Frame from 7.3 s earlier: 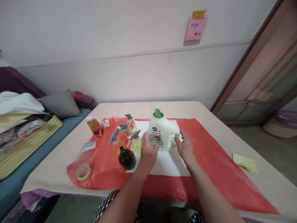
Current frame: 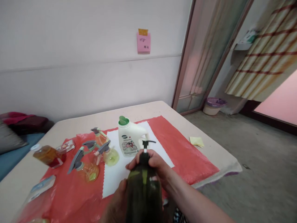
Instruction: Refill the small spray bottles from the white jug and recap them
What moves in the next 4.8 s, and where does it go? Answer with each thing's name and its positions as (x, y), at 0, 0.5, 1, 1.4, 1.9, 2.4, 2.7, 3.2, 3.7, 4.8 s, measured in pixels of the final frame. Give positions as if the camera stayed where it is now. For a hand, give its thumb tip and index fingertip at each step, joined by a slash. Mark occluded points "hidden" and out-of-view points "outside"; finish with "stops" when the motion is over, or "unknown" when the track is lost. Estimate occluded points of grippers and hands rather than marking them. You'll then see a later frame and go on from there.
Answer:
white jug with green spout: (131, 137) (131, 137) (131, 137) (131, 137) (131, 137) (144, 140) (152, 142) (160, 142) (146, 140) (168, 140)
dark green bottle: (144, 193) (141, 172) (148, 203) (127, 166) (122, 163) (122, 163) (124, 159) (126, 157) (126, 159) (125, 161)
black pump head with white tube: (146, 149) (137, 147) (154, 138) (167, 139) (168, 150) (168, 150) hidden hidden hidden hidden
right hand: (149, 161)/(138, 162) (136, 157)/(135, 153) (158, 135)/(153, 137) (165, 140)/(167, 140) (146, 138)/(145, 142) unknown

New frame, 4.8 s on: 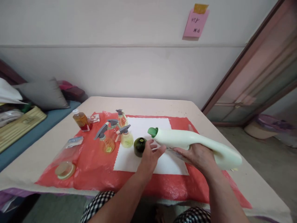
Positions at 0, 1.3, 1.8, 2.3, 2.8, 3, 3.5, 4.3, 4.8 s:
left hand: (161, 144)/(156, 141) (155, 136)/(156, 136) (154, 137)/(156, 137) stops
right hand: (174, 145)/(186, 127) (168, 149)/(175, 130) (167, 150)/(176, 129) (168, 148)/(174, 129) (167, 148)/(173, 127) stops

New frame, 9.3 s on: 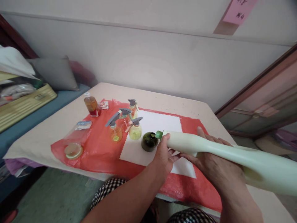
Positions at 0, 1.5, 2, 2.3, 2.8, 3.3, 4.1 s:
right hand: (185, 150)/(198, 128) (184, 150)/(197, 127) (184, 150)/(198, 126) (184, 151)/(197, 127) (184, 151)/(199, 126) (184, 150)/(198, 127) (185, 152)/(191, 132)

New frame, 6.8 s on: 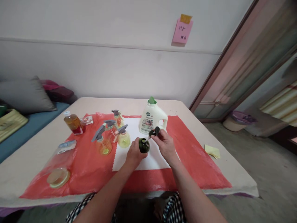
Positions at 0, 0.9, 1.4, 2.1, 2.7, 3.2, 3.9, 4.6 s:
dark green bottle: (144, 146) (147, 148) (148, 149) (148, 148) (148, 148) (148, 147) (161, 147) (170, 119)
black pump head with white tube: (155, 132) (150, 141) (151, 139) (150, 141) (149, 141) (149, 139) (167, 134) (173, 112)
left hand: (146, 153)/(140, 139) (148, 156)/(144, 142) (149, 157)/(146, 143) (150, 157)/(146, 143) (150, 157)/(145, 141) (150, 156)/(146, 142) (158, 156)/(148, 139) (158, 161)/(156, 151)
right hand: (152, 136)/(152, 133) (146, 146)/(147, 141) (144, 145)/(147, 140) (146, 146)/(146, 141) (145, 147)/(147, 141) (145, 147)/(148, 141) (161, 136)/(164, 135) (168, 114)/(171, 114)

